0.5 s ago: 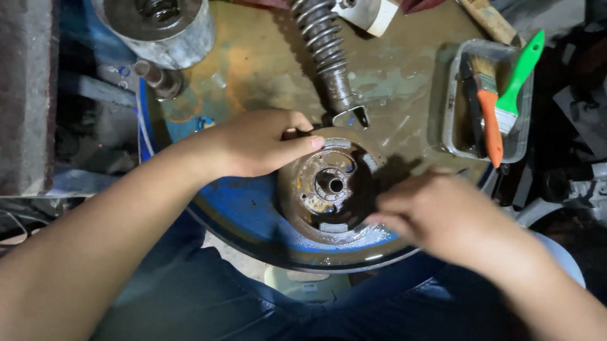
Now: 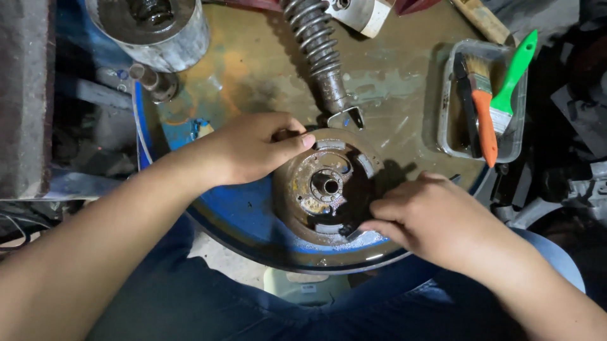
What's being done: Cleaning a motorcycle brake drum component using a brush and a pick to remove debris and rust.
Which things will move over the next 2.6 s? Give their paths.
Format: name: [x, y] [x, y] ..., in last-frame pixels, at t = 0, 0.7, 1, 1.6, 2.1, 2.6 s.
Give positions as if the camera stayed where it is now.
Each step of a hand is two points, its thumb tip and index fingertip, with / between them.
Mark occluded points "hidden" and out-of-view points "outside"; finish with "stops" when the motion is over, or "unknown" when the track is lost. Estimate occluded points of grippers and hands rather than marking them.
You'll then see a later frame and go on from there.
dark-bristled cleaning brush: [365, 221] [365, 227] [378, 193] [385, 187] [372, 221] [357, 214]
left hand: [312, 138]/[307, 146] [328, 156]/[285, 162] [321, 161]/[287, 166] [319, 157]/[296, 159] [312, 152]/[294, 150] [292, 149]/[300, 152]
right hand: [363, 228]/[394, 226] [360, 234]/[394, 233] [379, 206]/[399, 207] [384, 206]/[400, 206] [372, 233]/[387, 228] [349, 235]/[377, 232]

